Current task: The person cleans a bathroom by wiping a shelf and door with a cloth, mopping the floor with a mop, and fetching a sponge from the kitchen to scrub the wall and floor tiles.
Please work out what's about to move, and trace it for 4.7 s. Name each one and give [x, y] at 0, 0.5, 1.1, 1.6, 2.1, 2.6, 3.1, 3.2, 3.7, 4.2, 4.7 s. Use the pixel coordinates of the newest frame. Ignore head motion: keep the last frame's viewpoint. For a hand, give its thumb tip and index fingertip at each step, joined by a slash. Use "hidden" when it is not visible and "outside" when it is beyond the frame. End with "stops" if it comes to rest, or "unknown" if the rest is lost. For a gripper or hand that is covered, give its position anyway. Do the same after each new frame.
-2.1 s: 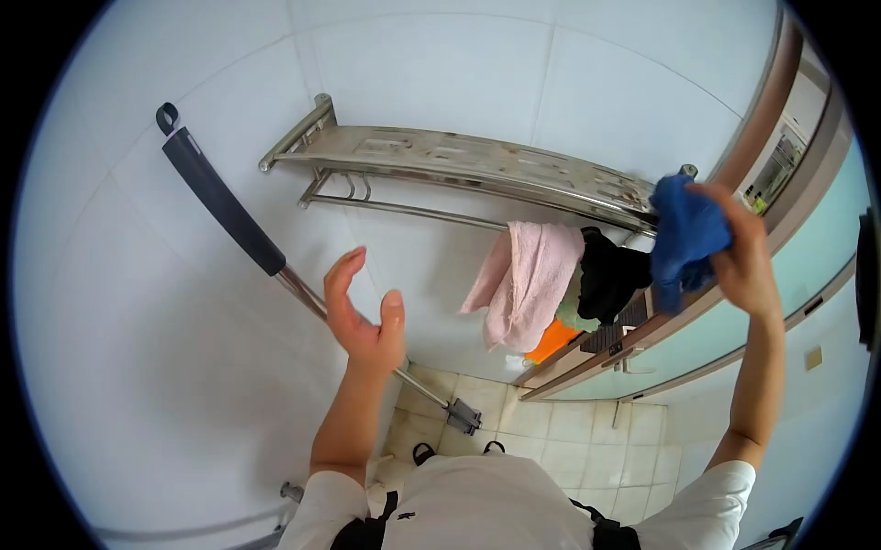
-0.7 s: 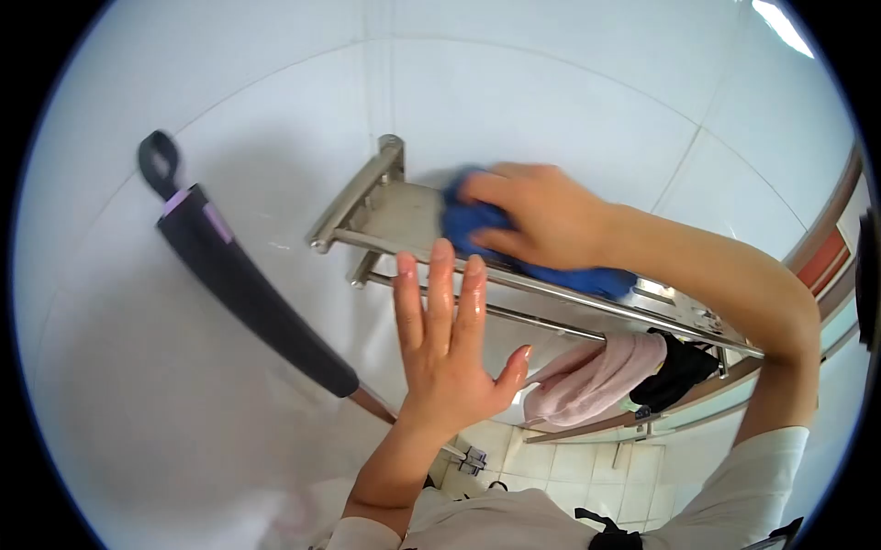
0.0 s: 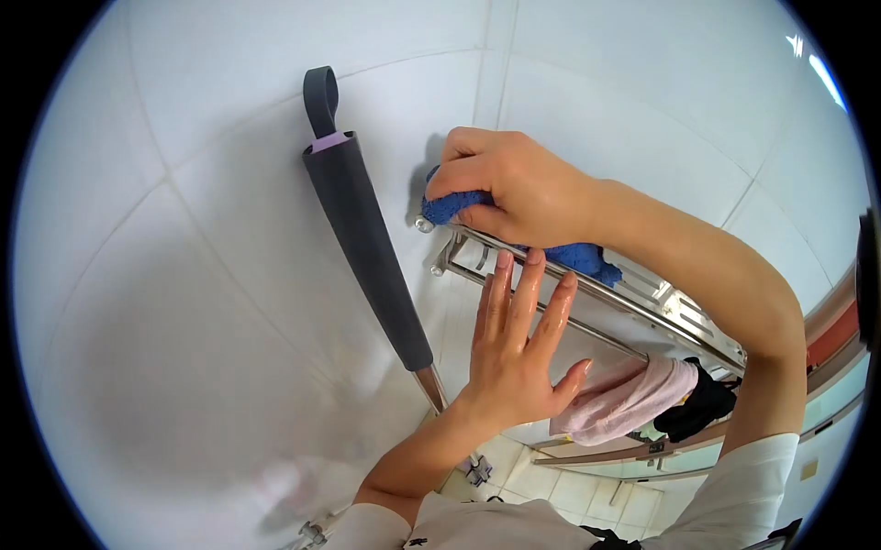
blue cleaning cloth: [530, 241] [534, 239] [555, 240] [695, 307] [696, 318] [690, 318] [714, 334] [752, 344] [750, 356] [741, 352] [818, 387]
left hand: [581, 355]/[572, 271] [567, 348]/[561, 278] [589, 354]/[570, 283] [590, 345]/[576, 278] [588, 343]/[584, 281] [593, 336]/[591, 276] [592, 324]/[586, 278] [597, 323]/[593, 279] [598, 321]/[591, 280] [601, 326]/[596, 285] [609, 323]/[598, 284]
right hand: [470, 215]/[442, 201] [492, 220]/[475, 201] [501, 190]/[494, 160] [678, 295]/[673, 268] [676, 318]/[673, 288] [688, 334]/[669, 307] [705, 339]/[690, 310] [753, 357]/[743, 324] [750, 347]/[741, 336] [736, 328]/[719, 318] [812, 354]/[806, 341]

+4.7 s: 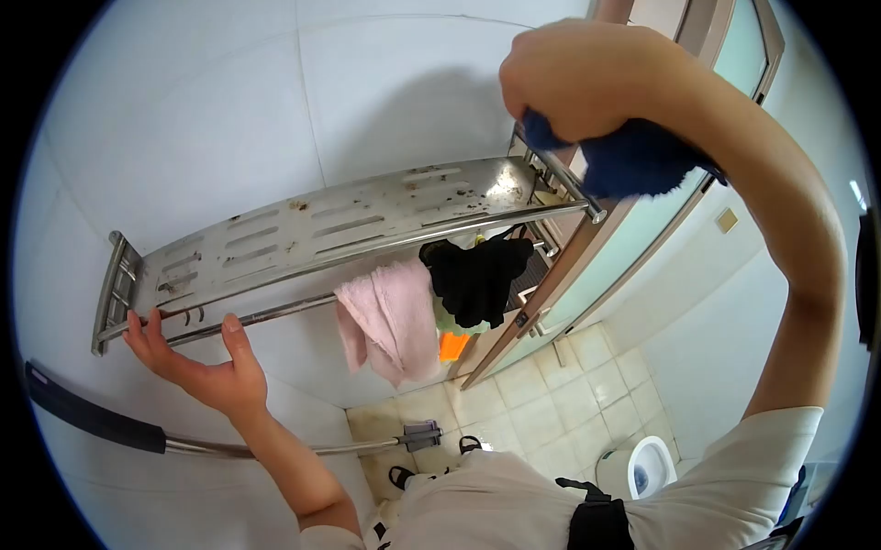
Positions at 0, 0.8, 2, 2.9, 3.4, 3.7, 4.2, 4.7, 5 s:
blue cleaning cloth: [626, 157] [553, 161] [495, 204] [413, 211] [177, 277] [362, 504] [280, 364] [250, 307] [208, 334]
pink towel: [390, 320] [390, 320] [390, 320] [390, 320] [390, 320] [390, 320] [447, 312] [459, 314] [461, 312]
black cloth: [476, 278] [476, 278] [476, 278] [476, 278] [476, 278] [476, 278] [514, 303] [492, 230] [495, 225]
left hand: [223, 315]/[153, 312] [209, 320]/[150, 308] [214, 319]/[151, 308] [233, 330]/[150, 314] [248, 382]/[182, 368] [294, 491]/[287, 429] [308, 366]/[243, 374] [274, 296]/[233, 308] [234, 311]/[201, 335]
right hand: [573, 124]/[552, 116] [528, 110]/[498, 115] [491, 200]/[452, 202] [365, 191]/[346, 191] [141, 263]/[119, 225] [300, 478]/[273, 457] [485, 269]/[488, 253] [497, 260]/[490, 236] [497, 262]/[493, 238]

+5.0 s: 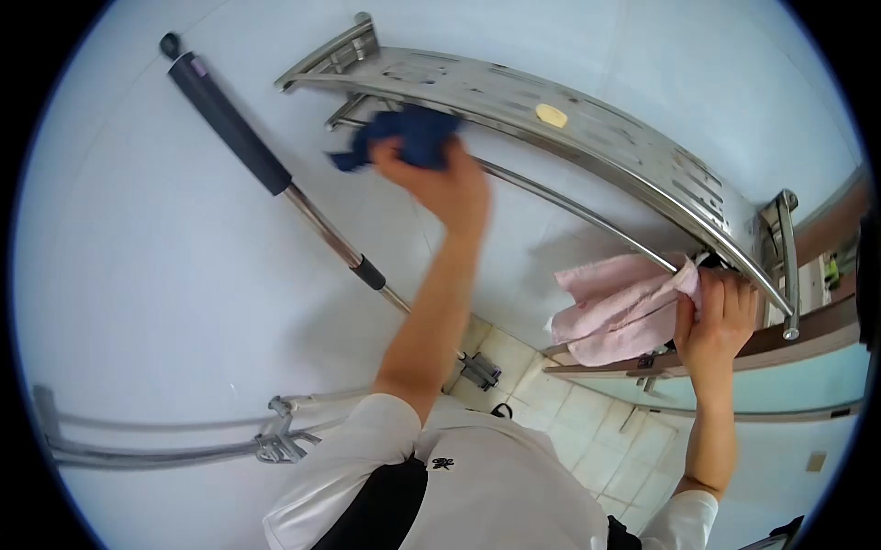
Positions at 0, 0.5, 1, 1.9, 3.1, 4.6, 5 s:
blue cleaning cloth: [403, 137] [495, 186] [494, 144] [428, 134] [566, 232] [463, 290] [460, 300]
pink towel: [622, 308] [620, 310] [615, 309] [608, 306] [626, 318] [535, 444] [605, 442]
black cloth: [712, 263] [708, 263] [701, 258] hidden hidden [698, 315] [698, 315]
left hand: [443, 138]/[397, 134] [531, 205]/[490, 183] [521, 150]/[507, 141] [457, 129]/[411, 131] [572, 233]/[551, 213] [440, 279]/[473, 264] [436, 289]/[473, 277]
right hand: [691, 293]/[706, 269] [691, 291]/[705, 268] [686, 287]/[701, 263] [678, 285]/[694, 261] [680, 290]/[700, 264] [560, 494]/[561, 495] [661, 477]/[651, 448]

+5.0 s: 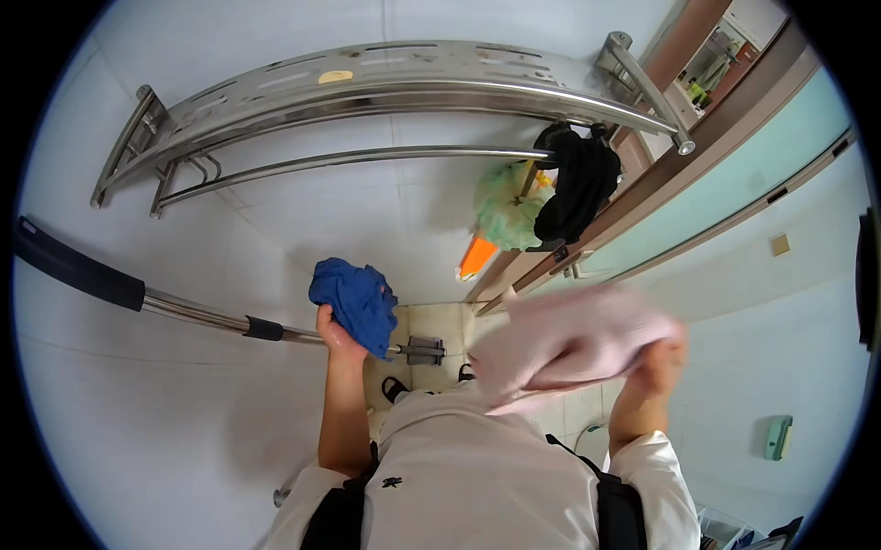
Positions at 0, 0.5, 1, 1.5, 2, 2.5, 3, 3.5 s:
blue cleaning cloth: [355, 302] [349, 314] [360, 310] [355, 314] [349, 322] [509, 336] [598, 347] [632, 352]
pink towel: [567, 344] [450, 298] [617, 347] [457, 190] [491, 222] [547, 200] stops
left hand: [328, 306]/[354, 274] [324, 310]/[347, 280] [331, 302]/[362, 278] [319, 306]/[347, 283] [304, 318]/[342, 286] [493, 342]/[477, 302] [568, 339]/[563, 318] [634, 338]/[631, 308]
right hand: [644, 342]/[614, 322] [525, 304]/[474, 255] [607, 357]/[633, 303] [420, 141]/[397, 98] [480, 194]/[494, 129] [543, 345]/[536, 321] [632, 341]/[636, 335] [665, 334]/[643, 319]

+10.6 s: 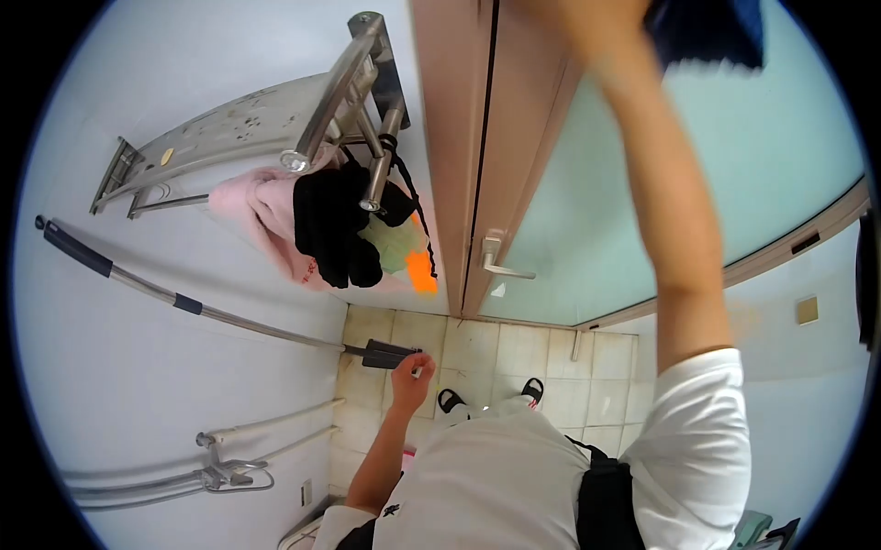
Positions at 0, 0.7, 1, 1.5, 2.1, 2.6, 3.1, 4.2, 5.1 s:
blue cleaning cloth: [702, 30] [709, 1] [597, 210] hidden hidden [666, 264] [816, 221] [695, 307] [771, 281]
left hand: [429, 366]/[425, 363] [430, 369]/[427, 365] [424, 373]/[421, 372] [472, 346]/[467, 342] [530, 311]/[523, 278] [531, 309]/[537, 270] [538, 306]/[543, 266] [536, 303]/[537, 262] [523, 297]/[529, 260]

